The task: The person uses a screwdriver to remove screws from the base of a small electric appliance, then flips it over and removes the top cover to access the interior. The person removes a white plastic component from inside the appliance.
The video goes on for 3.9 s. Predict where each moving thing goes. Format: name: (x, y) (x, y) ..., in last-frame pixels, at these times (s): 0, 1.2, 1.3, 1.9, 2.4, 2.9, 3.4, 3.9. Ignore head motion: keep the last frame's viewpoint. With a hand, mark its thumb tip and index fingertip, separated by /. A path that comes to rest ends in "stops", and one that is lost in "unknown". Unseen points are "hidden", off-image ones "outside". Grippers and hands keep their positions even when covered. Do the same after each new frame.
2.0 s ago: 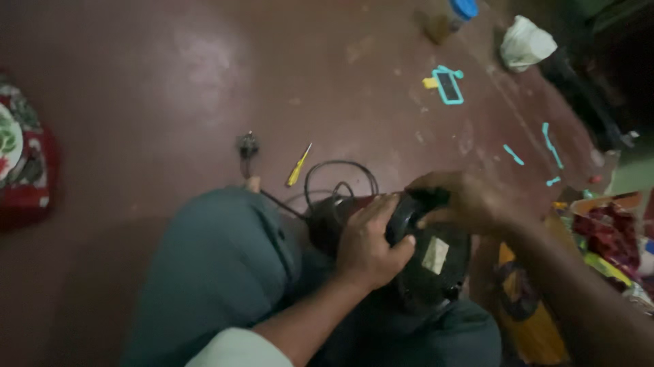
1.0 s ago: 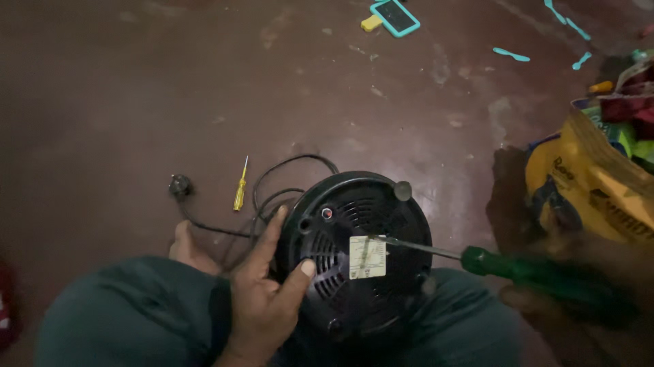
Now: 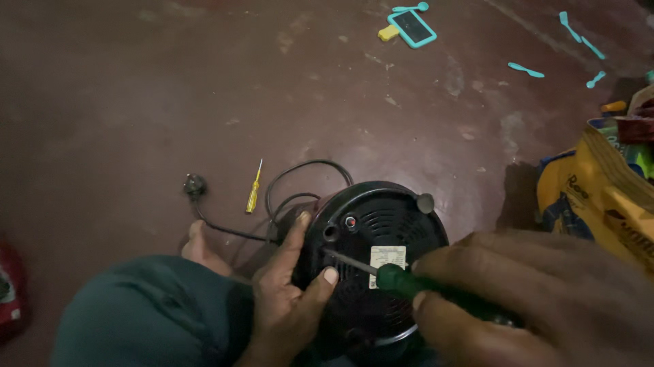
red and black mixer grinder base: (368, 263) (374, 258) (372, 257) (364, 246) (377, 242) (374, 242) (374, 243) (369, 238)
green-handled screwdriver: (396, 279) (398, 239) (403, 236) (462, 213) (476, 193) (471, 191) (452, 198) (439, 221)
left hand: (330, 273)/(307, 217) (337, 255)/(312, 205) (337, 254)/(313, 206) (364, 238)/(339, 191) (383, 235)/(355, 186) (382, 231)/(354, 185) (379, 233)/(352, 184) (375, 233)/(347, 185)
right hand: (440, 356)/(423, 306) (433, 280)/(431, 234) (446, 291)/(452, 235) (485, 252)/(495, 215) (510, 219)/(474, 185) (523, 212)/(476, 173) (448, 205)/(498, 198) (454, 240)/(480, 226)

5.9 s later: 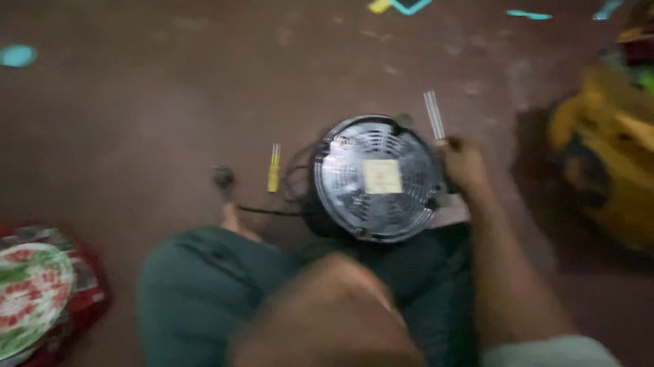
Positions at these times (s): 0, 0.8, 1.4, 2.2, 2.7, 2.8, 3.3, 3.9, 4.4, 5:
red and black mixer grinder base: (373, 181) (378, 187) (348, 224) (345, 237) (354, 233) (355, 238) (347, 242) (349, 243) (354, 235) (379, 206)
green-handled screwdriver: (441, 143) (428, 132) (413, 148) (405, 164) (540, 227) (572, 238) (572, 297) (501, 296) (487, 277) (506, 207)
left hand: (411, 314)/(405, 280) (322, 180)/(314, 142) (301, 205)/(285, 171) (348, 199)/(320, 146) (400, 188)/(382, 160) (395, 193)/(384, 164) (381, 197)/(381, 166) (385, 196)/(375, 166) (391, 188)/(382, 161) (413, 158)/(401, 147)
right hand: (435, 138)/(440, 136) (435, 138)/(416, 157) (412, 160)/(396, 166) (397, 171)/(385, 173) (542, 246)/(543, 202) (581, 266)/(588, 228) (605, 343)/(623, 313) (518, 343)/(531, 321) (526, 332)/(525, 303) (528, 225)/(544, 199)

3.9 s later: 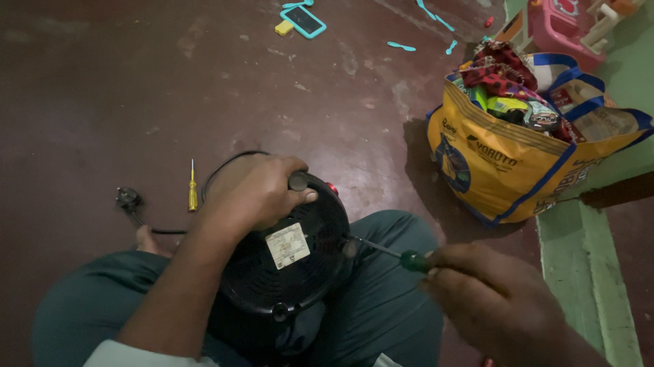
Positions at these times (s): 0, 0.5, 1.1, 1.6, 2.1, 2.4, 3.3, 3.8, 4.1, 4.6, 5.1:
red and black mixer grinder base: (284, 245) (288, 238) (306, 209) (292, 197) (292, 219) (299, 226) (264, 232) stops
green-handled screwdriver: (411, 261) (400, 250) (407, 195) (397, 178) (400, 196) (408, 215) (382, 233) (371, 231) (384, 232) (379, 229) (386, 231)
left hand: (312, 197)/(300, 172) (316, 190)/(306, 167) (331, 163)/(319, 154) (309, 151)/(297, 136) (309, 172)/(297, 156) (318, 179)/(310, 155) (293, 198)/(303, 169) (287, 198)/(299, 170) (293, 196)/(302, 167) stops
right hand: (426, 294)/(432, 274) (430, 285)/(427, 263) (422, 206)/(430, 185) (405, 187)/(414, 165) (412, 209)/(420, 195) (436, 234)/(436, 218) (414, 259)/(386, 232) (395, 254)/(380, 229) (393, 241)/(386, 232) (401, 249)/(389, 227) (388, 228)/(391, 236)

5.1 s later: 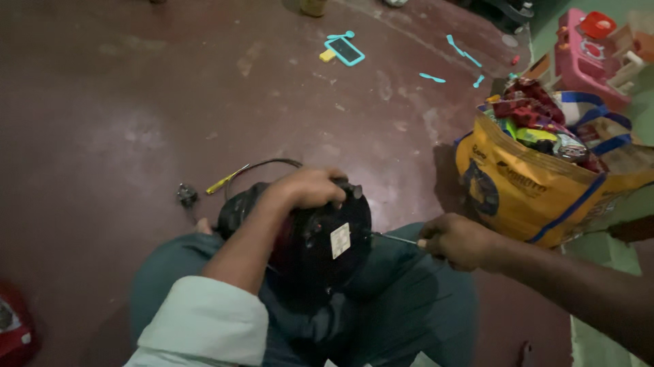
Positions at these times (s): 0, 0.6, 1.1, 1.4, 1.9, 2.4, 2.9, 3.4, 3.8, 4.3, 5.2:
red and black mixer grinder base: (304, 232) (306, 226) (296, 218) (289, 186) (256, 142) (299, 160) (294, 176) (282, 189) stops
green-handled screwdriver: (420, 243) (391, 186) (375, 176) (378, 165) (342, 174) (354, 169) (354, 174) (342, 189) (327, 171) stops
left hand: (339, 204)/(344, 179) (271, 147)/(256, 160) (258, 159)/(228, 170) (247, 104)/(224, 120) (281, 85)/(252, 77) (319, 122)/(295, 121) (312, 197)/(285, 193) (297, 212)/(273, 176) (299, 209)/(272, 172) (299, 210)/(275, 171) (300, 205)/(274, 154)
right hand: (422, 240)/(423, 249) (381, 195)/(381, 195) (362, 184)/(351, 197) (355, 166)/(340, 174) (314, 172)/(311, 179) (328, 166)/(321, 175) (331, 172)/(328, 180) (328, 192)/(333, 192) (333, 188)/(342, 179) (329, 200)/(336, 188) (325, 201)/(332, 190)

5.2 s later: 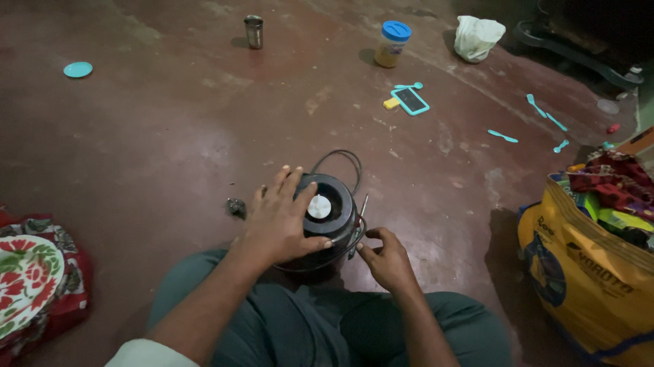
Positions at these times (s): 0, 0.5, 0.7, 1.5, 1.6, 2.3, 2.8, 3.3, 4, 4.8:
green-handled screwdriver: (362, 216) (362, 216) (362, 216) (362, 216) (362, 216) (362, 216) (370, 217) (382, 219) (379, 221) (379, 234)
left hand: (328, 243)/(314, 189) (327, 246)/(324, 192) (326, 246)/(324, 195) (325, 242)/(312, 208) (327, 240)/(316, 191) (327, 241)/(312, 201) (328, 206)/(316, 178) (325, 200)/(330, 173) (333, 199)/(333, 166) (325, 191)/(328, 163)
right hand: (358, 244)/(368, 234) (357, 245)/(367, 233) (356, 246)/(367, 234) (355, 246)/(367, 234) (355, 246)/(366, 234) (340, 248)/(341, 243) (384, 233)/(394, 219) (421, 228)/(400, 216) (403, 228)/(390, 214) (400, 245)/(387, 232)

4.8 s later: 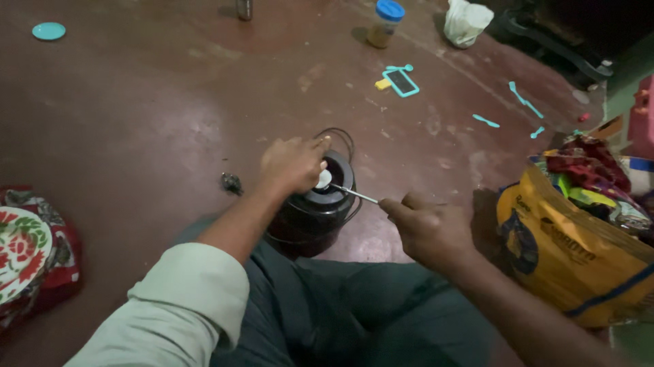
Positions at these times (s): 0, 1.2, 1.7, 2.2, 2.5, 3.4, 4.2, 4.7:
green-handled screwdriver: (382, 204) (390, 216) (405, 225) (400, 226) stops
left hand: (322, 167)/(325, 139) (326, 164)/(331, 142) (314, 198)/(323, 171) (310, 195)/(320, 173) (312, 195)/(317, 173) (308, 189)/(320, 174) (293, 190)/(308, 172) (298, 191)/(303, 166)
right hand: (397, 218)/(384, 206) (394, 234)/(396, 214) (401, 234)/(405, 217) (396, 234)/(399, 217) stops

